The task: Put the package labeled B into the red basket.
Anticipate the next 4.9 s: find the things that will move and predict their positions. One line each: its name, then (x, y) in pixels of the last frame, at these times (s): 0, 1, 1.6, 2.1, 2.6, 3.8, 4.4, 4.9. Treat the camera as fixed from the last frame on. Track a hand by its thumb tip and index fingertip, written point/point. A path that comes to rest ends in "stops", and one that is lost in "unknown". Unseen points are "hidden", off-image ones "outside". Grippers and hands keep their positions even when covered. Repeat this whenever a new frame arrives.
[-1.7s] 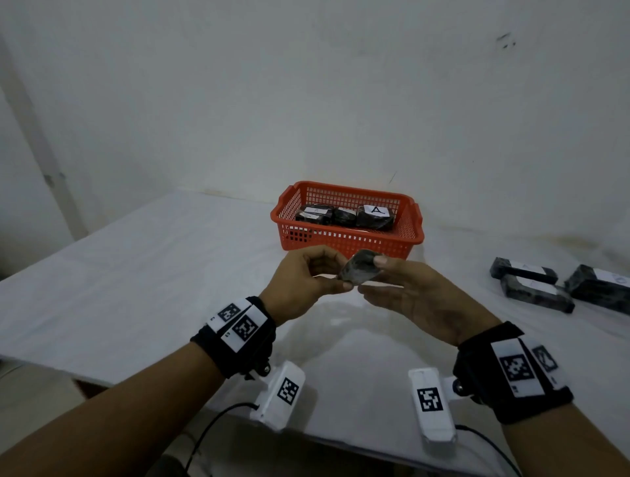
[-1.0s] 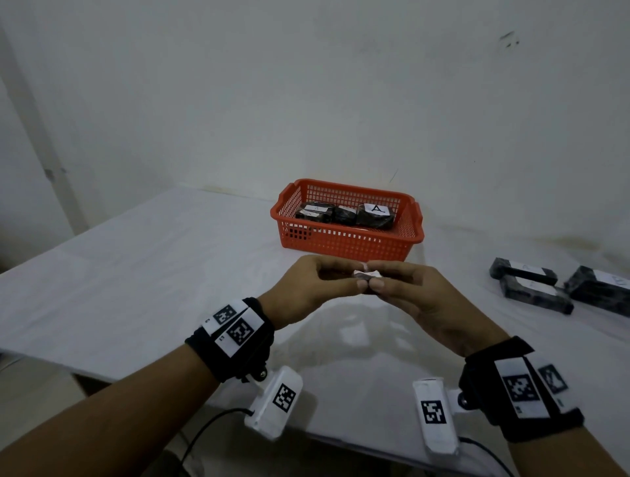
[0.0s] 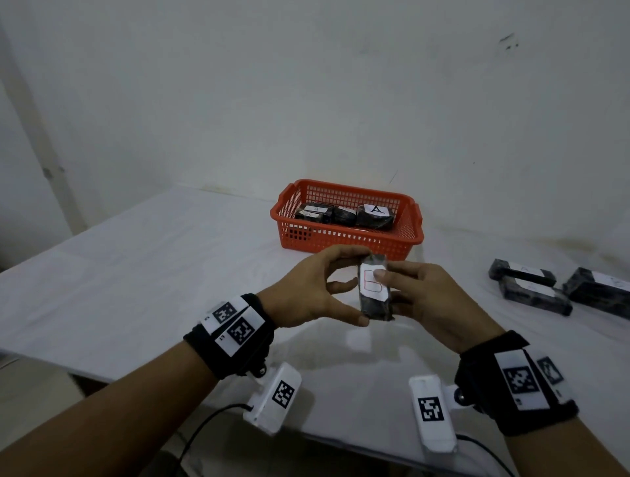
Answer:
small dark package labeled B: (374, 287) (367, 281) (367, 278) (369, 287) (357, 251) (328, 229) (327, 224) (329, 224)
left hand: (364, 316)/(365, 253) (360, 263)/(368, 269) (358, 263)/(368, 272) (362, 275)/(370, 280) (351, 222)/(355, 253) (296, 203)/(282, 201) stops
right hand: (376, 269)/(367, 263) (377, 265)/(362, 273) (380, 275)/(365, 270) (377, 279)/(360, 276) (360, 252)/(355, 242) (333, 225)/(346, 223) (326, 230)/(334, 231) (327, 219)/(341, 218)

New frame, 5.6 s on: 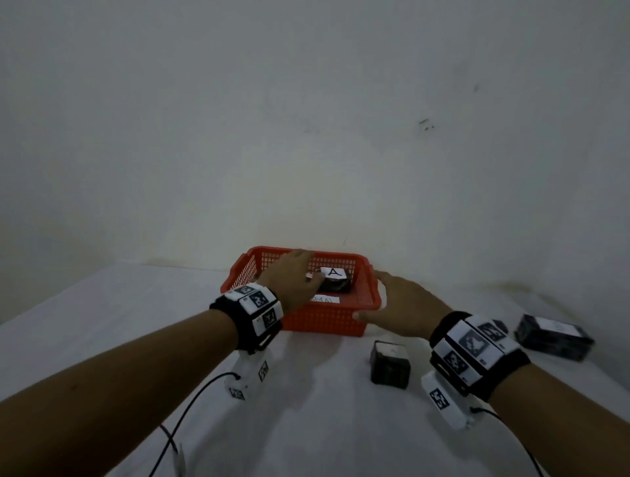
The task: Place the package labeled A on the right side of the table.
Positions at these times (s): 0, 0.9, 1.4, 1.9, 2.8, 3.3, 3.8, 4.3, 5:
dark boxy package labeled A: (390, 364) (396, 362) (396, 354) (391, 355) (362, 365) (355, 381) (351, 381) (353, 384) (368, 383)
left hand: (325, 271)/(314, 252) (388, 381)/(383, 354) (394, 378)/(383, 339) (388, 366)/(381, 336) (351, 361)/(356, 345) (344, 378)/(349, 351) (339, 360)/(347, 350) (342, 364)/(349, 351) (359, 400)/(357, 353)
right hand: (352, 316)/(362, 275) (396, 386)/(404, 327) (401, 381)/(397, 339) (399, 355)/(397, 333) (366, 373)/(362, 347) (359, 372)/(360, 346) (360, 373)/(353, 356) (359, 382)/(351, 364) (378, 368)/(362, 370)

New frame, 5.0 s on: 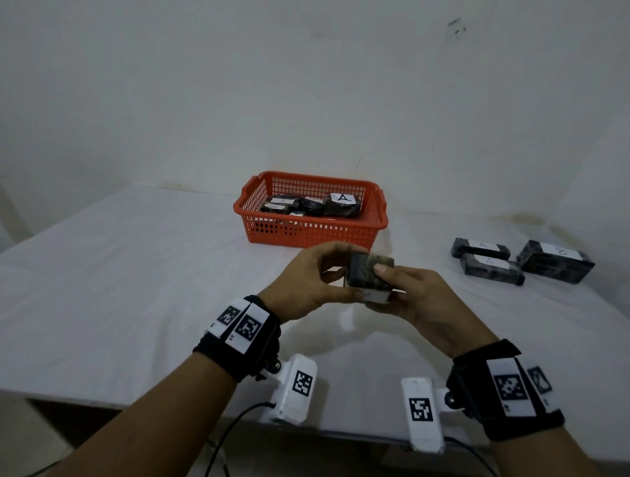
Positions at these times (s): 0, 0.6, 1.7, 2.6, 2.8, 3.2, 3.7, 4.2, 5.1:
dark boxy package labeled A: (369, 276) (373, 285) (373, 280) (375, 269) (374, 267) (383, 273) (383, 279) (387, 285) (394, 285)
left hand: (360, 293)/(361, 257) (360, 275)/(361, 260) (360, 274)/(367, 264) (355, 284)/(361, 254) (366, 279)/(371, 253) (368, 270)/(377, 258) (369, 299)/(373, 252) (373, 295)/(377, 256) (385, 274)/(393, 276)
right hand: (380, 267)/(365, 272) (379, 282)/(366, 275) (383, 273)/(377, 262) (391, 261)/(371, 263) (382, 269)/(372, 261) (391, 270)/(379, 261) (391, 268)/(380, 265) (397, 266)/(378, 268) (408, 283)/(393, 272)

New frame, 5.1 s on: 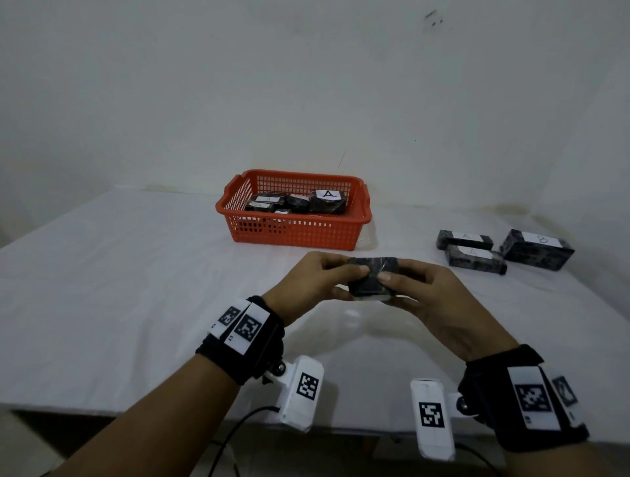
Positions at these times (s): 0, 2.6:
dark boxy package labeled A: (373, 278) (561, 283)
left hand: (363, 267)/(372, 269) (541, 251)/(527, 256)
right hand: (385, 275)/(372, 265) (580, 267)/(591, 274)

